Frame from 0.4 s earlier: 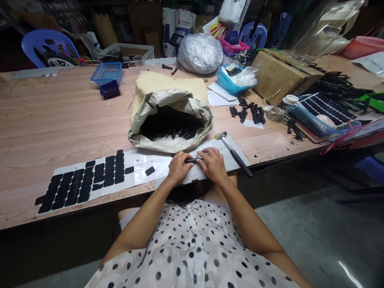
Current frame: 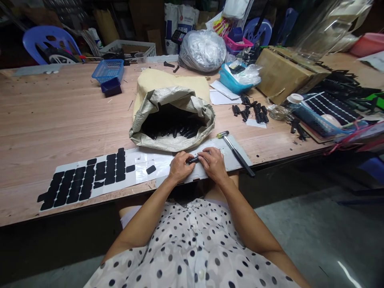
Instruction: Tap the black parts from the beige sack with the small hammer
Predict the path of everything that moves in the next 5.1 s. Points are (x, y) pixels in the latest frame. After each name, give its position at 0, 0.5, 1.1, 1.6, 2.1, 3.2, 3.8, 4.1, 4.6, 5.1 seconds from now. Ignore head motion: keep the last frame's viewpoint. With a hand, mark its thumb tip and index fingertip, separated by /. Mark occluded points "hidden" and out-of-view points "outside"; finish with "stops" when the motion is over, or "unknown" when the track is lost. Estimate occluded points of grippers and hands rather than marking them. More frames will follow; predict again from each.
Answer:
small hammer with yellow tip: (236, 153) (236, 153) (236, 153) (236, 153) (236, 153) (219, 166) (215, 173) (219, 169) (215, 173) (217, 174)
right hand: (200, 156)/(196, 154) (197, 164)/(197, 163) (202, 165)/(199, 161) (201, 162)/(196, 157) (232, 150)/(235, 149) (222, 175)/(213, 164) (219, 177)/(210, 166) (222, 176)/(213, 164) (219, 178)/(211, 167) (220, 180)/(211, 168)

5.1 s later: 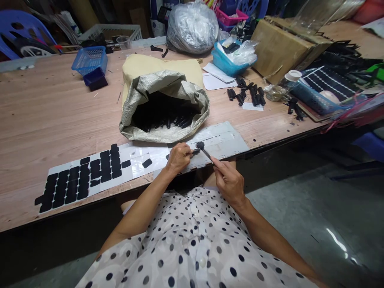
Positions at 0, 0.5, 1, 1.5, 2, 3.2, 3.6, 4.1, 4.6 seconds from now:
small hammer with yellow tip: (214, 162) (214, 161) (209, 164) (216, 161) (215, 162) (218, 158) (233, 149) stops
left hand: (189, 153)/(193, 156) (190, 154)/(195, 149) (190, 154)/(192, 137) (187, 149)/(192, 149) (185, 150)/(191, 151) (186, 153)/(192, 153) (189, 150)/(190, 151) stops
right hand: (217, 167)/(208, 157) (216, 167)/(207, 156) (212, 168)/(204, 159) (214, 165)/(210, 155) (213, 166)/(207, 155) (219, 163)/(212, 153) (229, 150)/(223, 142) (189, 153)/(186, 145) (188, 147)/(189, 151)

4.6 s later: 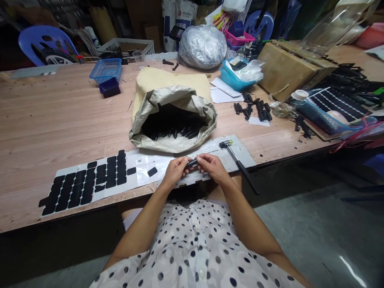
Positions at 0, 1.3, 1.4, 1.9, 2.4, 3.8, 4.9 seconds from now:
small hammer with yellow tip: (239, 164) (239, 164) (239, 164) (239, 164) (239, 164) (238, 162) (210, 170)
left hand: (192, 157)/(193, 160) (190, 154)/(192, 160) (189, 153)/(192, 161) (188, 152)/(192, 161) (193, 196)/(194, 196) (187, 161)/(188, 158) (190, 163)/(191, 160)
right hand: (194, 158)/(195, 161) (194, 154)/(198, 164) (193, 154)/(197, 165) (192, 154)/(197, 166) (200, 153)/(200, 164) (232, 159)/(232, 158) (206, 169)/(197, 160)

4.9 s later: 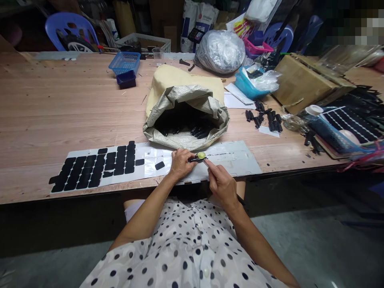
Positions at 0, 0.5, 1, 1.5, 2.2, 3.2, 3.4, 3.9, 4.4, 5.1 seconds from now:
small hammer with yellow tip: (216, 171) (236, 166) (237, 167) (237, 166) (236, 165) (226, 167) (224, 171) (224, 171) (238, 167) (238, 166)
black plastic part: (195, 159) (199, 159) (202, 167) hidden hidden hidden hidden hidden hidden hidden
left hand: (195, 162)/(196, 160) (193, 158)/(195, 161) (197, 167)/(197, 170) (186, 198)/(190, 194) (167, 128)/(163, 130) (196, 161)/(197, 159) (196, 162)/(197, 160) (198, 162)/(198, 160) (196, 155)/(195, 162) (191, 152)/(190, 164)
right hand: (211, 170)/(203, 161) (229, 159)/(226, 154) (230, 159)/(226, 154) (229, 159)/(226, 154) (228, 159)/(224, 154) (224, 161)/(218, 153) (218, 166)/(211, 158) (216, 165)/(207, 158) (230, 157)/(225, 151) (229, 157)/(227, 153)

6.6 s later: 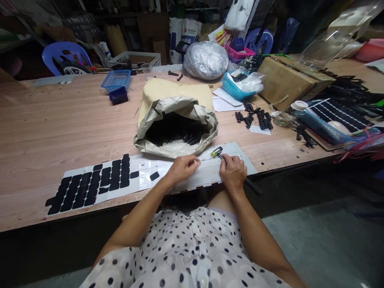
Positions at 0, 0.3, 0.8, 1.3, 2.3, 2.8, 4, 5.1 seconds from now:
small hammer with yellow tip: (233, 169) (232, 169) (234, 171) (234, 169) (233, 169) (225, 174) (241, 164) (240, 163)
black plastic part: hidden hidden (184, 148) (186, 161) (196, 160) (199, 164) (200, 167) hidden
left hand: (198, 164)/(201, 167) (194, 143)/(195, 143) (183, 146)/(185, 146) (186, 162)/(190, 159) (194, 165)/(197, 160) (197, 168)/(200, 160) (198, 169)/(201, 168) unknown
right hand: (224, 160)/(222, 156) (223, 160)/(220, 155) (224, 160)/(221, 156) (224, 160)/(223, 156) (224, 160)/(222, 155) (220, 167)/(213, 159) (231, 154)/(228, 149) (230, 153)/(228, 149)

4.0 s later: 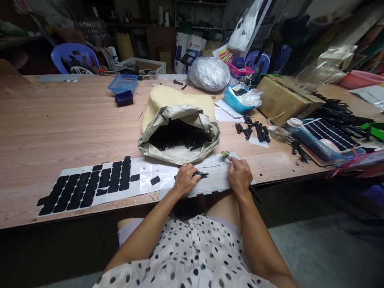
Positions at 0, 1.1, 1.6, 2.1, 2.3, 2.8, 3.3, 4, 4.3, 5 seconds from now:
bunch of black plastic parts: hidden hidden hidden hidden (178, 140) (183, 145) stops

